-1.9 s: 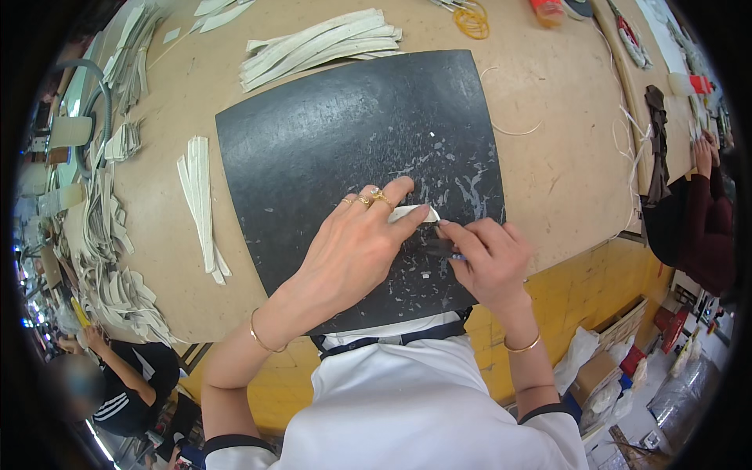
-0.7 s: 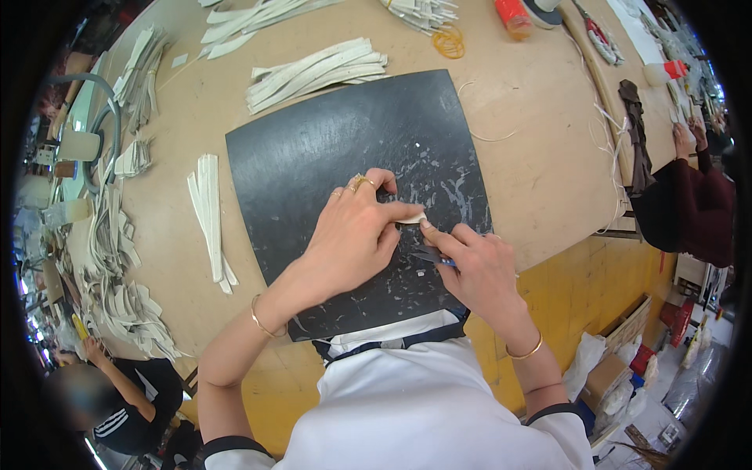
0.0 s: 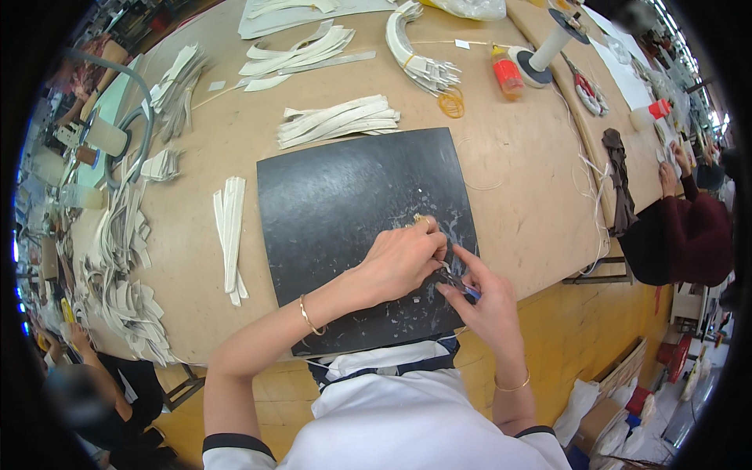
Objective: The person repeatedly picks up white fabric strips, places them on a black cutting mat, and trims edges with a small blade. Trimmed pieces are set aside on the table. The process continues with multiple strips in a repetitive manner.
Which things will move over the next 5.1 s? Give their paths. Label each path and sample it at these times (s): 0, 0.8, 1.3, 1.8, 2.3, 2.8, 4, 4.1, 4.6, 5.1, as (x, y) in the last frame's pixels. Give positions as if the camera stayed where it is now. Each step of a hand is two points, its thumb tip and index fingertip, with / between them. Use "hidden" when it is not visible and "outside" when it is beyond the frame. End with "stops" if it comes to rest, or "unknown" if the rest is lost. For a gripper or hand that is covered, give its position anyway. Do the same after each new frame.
blue-handled thread snips: (461, 286) (537, 222) (381, 175) (359, 199) (367, 232) (364, 237) (396, 255) (412, 261) (446, 279) (447, 280)
white fabric strip: (393, 242) (378, 230) (375, 224) (368, 248) (346, 238) (344, 239) (359, 244) (361, 246) (371, 253) (371, 253)
long thin white tape: (412, 232) (402, 196) (360, 176) (334, 206) (432, 218) (437, 220) (445, 223) (465, 231) (489, 252) (495, 257)
left hand: (440, 263)/(439, 251) (319, 191)/(304, 188) (343, 223)/(336, 200) (327, 252)/(317, 225) (322, 261)/(318, 228) (324, 258)/(320, 227) (313, 256)/(320, 223) (312, 258)/(321, 225) (334, 234)/(317, 225) (330, 229)/(313, 227)
right hand: (443, 292)/(455, 250) (517, 226)/(525, 211) (352, 182)/(370, 166) (330, 197)/(355, 214) (348, 230)/(363, 239) (354, 240)/(364, 242) (379, 258)/(391, 264) (393, 262)/(403, 269) (425, 274)/(433, 290) (428, 273)/(435, 287)

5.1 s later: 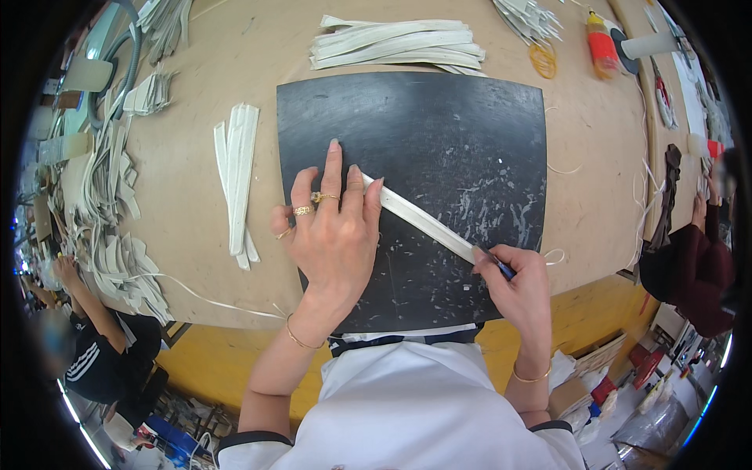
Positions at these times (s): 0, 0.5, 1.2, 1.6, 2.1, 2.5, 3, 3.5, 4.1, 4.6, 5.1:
blue-handled thread snips: (498, 264) (490, 261) (506, 271) (510, 266) (504, 280) (501, 279) (495, 278) (497, 279) (504, 285) stops
white fabric strip: (421, 220) (414, 216) (414, 219) (413, 218) (412, 220) (408, 219) (410, 215) (408, 215) (410, 216) (409, 216) (404, 214)
long thin white tape: (555, 255) (556, 257) (558, 259) (561, 251) (551, 265) (551, 265) (551, 269) (554, 268) (553, 278) stops
left hand: (373, 183)/(350, 177) (354, 179)/(321, 153) (420, 289)/(412, 205) (423, 316)/(425, 224) (425, 315)/(402, 202) (426, 314)/(430, 226) (438, 288)/(441, 227) (447, 307)/(466, 260) (450, 331)/(451, 240) (451, 325)/(460, 240) (451, 325)/(469, 257)
right hand: (480, 253)/(481, 268) (476, 260)/(479, 264) (483, 262)/(487, 273) (493, 255)/(495, 266) (491, 275)/(495, 279) (490, 274)/(495, 275) (486, 275)/(492, 273) (488, 279)/(492, 273) (496, 286)/(502, 284) stops

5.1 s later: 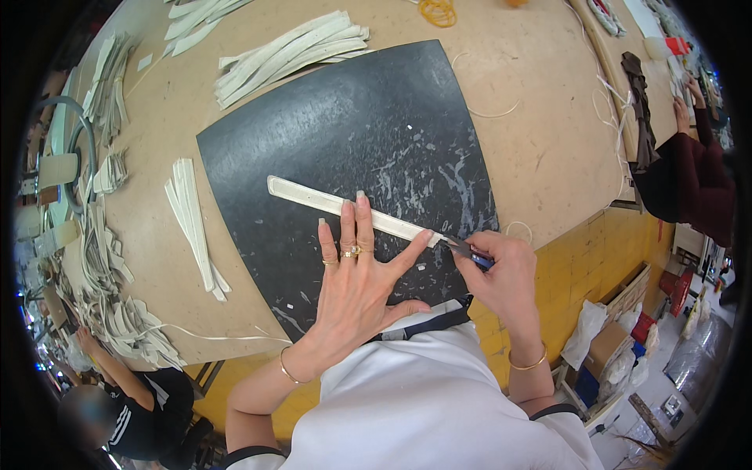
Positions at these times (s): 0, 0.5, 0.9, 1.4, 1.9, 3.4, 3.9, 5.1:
blue-handled thread snips: (470, 253) (465, 184) (415, 201) (404, 204) (365, 254) (486, 151) (638, 316) (594, 261)
white fabric strip: (353, 211) (310, 245) (327, 258) (336, 253) (344, 250) (273, 219) (192, 225) (192, 225)
long thin white tape: (519, 229) (406, 168) (424, 162) (424, 162) (424, 162) (484, 254) (542, 318) (532, 307)
left hand: (429, 310)/(425, 235) (384, 246)/(343, 194) (393, 248)/(354, 195) unknown
right hand: (460, 252)/(468, 251) (437, 179)/(452, 160) (386, 209)/(380, 182) (393, 208)/(372, 180) (362, 262)/(326, 244) (478, 157)/(483, 147) (617, 338)/(610, 330) (587, 291)/(574, 277)

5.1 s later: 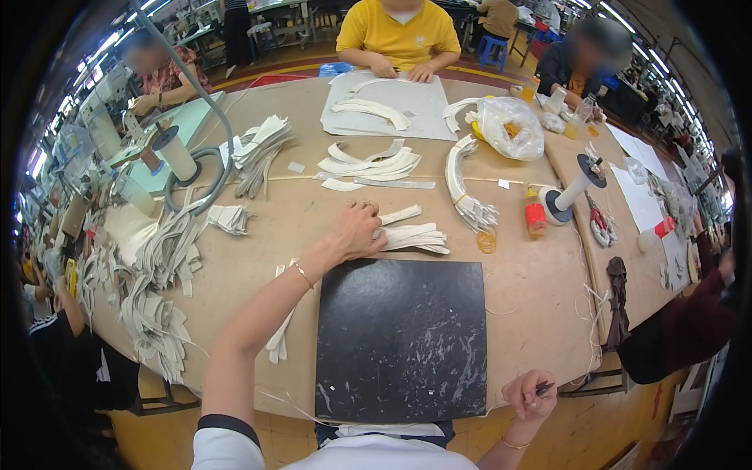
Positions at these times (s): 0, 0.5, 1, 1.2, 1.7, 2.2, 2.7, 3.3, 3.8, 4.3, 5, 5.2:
blue-handled thread snips: (543, 389) (536, 387) (543, 391) (511, 393) (438, 390) (419, 381) (392, 364) (396, 359) (396, 359) (412, 361) (409, 366) (408, 367)
white fabric strip: hidden (395, 224) (431, 290) (439, 369) (412, 369) (412, 369) (392, 371) (394, 372) (394, 373) (404, 377) stops
long thin white tape: (498, 405) (491, 406) (494, 404) (478, 401) (400, 390) (386, 374) (366, 360) (370, 360) (372, 361) (382, 366) stops
left hand: (378, 240)/(381, 232) (394, 237)/(393, 235) (401, 293)/(405, 287) (423, 368)/(426, 350) (391, 398)/(396, 383) (383, 375)/(382, 369) (370, 393)/(367, 367) (370, 388)/(366, 362) stops
right hand: (536, 404)/(530, 402) (526, 399)/(525, 397) (531, 405)/(529, 401) (492, 400)/(498, 398) (412, 397)/(418, 393) (394, 385)/(399, 382) (382, 362)/(388, 364) (384, 358)/(390, 363) (384, 359)/(392, 365) (396, 362)/(407, 368) stops

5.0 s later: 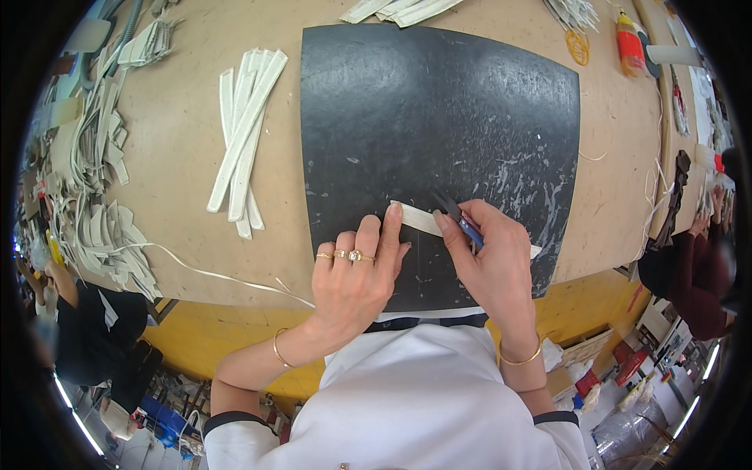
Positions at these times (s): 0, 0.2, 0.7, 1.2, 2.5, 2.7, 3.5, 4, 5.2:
blue-handled thread snips: (461, 221) (460, 223) (455, 221) (534, 263) (473, 219) (464, 223) (506, 239) (488, 239) (496, 237)
white fabric strip: (435, 226) (434, 225) (422, 218) (453, 229) (439, 222) (436, 222) (432, 224) (431, 219) (423, 219)
long thin white tape: (423, 228) (423, 227) (424, 224) (479, 243) (439, 232) (435, 231) (472, 244) (454, 236) (464, 239)
left hand: (397, 245)/(392, 207) (396, 247)/(391, 207) (421, 276)/(419, 227) (419, 263)/(408, 213) (431, 275)/(418, 214) (429, 272)/(418, 213) (457, 287)/(459, 231) (441, 288)/(427, 221) (456, 286)/(445, 225)
right hand: (440, 218)/(458, 226) (439, 220)/(457, 226) (437, 220)/(453, 222) (509, 258)/(515, 266) (447, 221)/(466, 230) (445, 230)/(459, 233) (483, 237)/(496, 247) (467, 235)/(483, 243) (478, 234)/(492, 238)

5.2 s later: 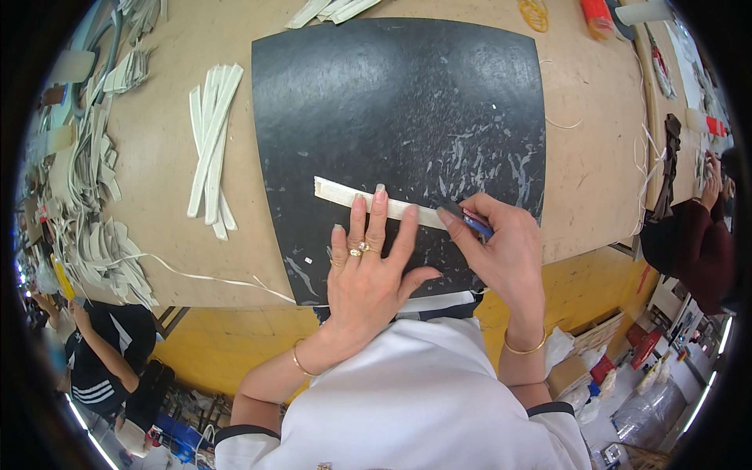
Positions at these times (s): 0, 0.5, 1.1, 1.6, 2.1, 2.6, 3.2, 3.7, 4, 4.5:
blue-handled thread snips: (468, 219) (404, 189) (452, 200) (456, 198) (454, 191) (490, 200) (483, 192) (474, 171) (473, 177) (456, 212)
white fabric strip: (399, 210) (350, 196) (358, 198) (356, 199) (358, 198) (360, 200) (363, 220) (367, 218) (391, 201) (431, 177)
long thin white tape: (435, 224) (383, 204) (470, 277) (473, 275) (474, 273) (480, 267) (478, 263) (462, 252) (462, 254) (467, 271)
left hand: (434, 274)/(413, 211) (400, 252)/(366, 191) (415, 260)/(376, 191) (420, 265)/(391, 196) (433, 258)/(409, 194) (441, 261)/(419, 195) (440, 249)/(435, 195) (388, 216)/(422, 179) (393, 210)/(422, 172) (395, 205)/(426, 165)
right hand: (447, 217)/(465, 221) (394, 195)/(412, 195) (425, 202)/(443, 199) (434, 198)/(452, 200) (436, 193)/(461, 203) (465, 198)/(482, 204) (459, 190)/(477, 192) (453, 171)/(467, 165) (456, 176)/(461, 162) (456, 204)/(450, 180)

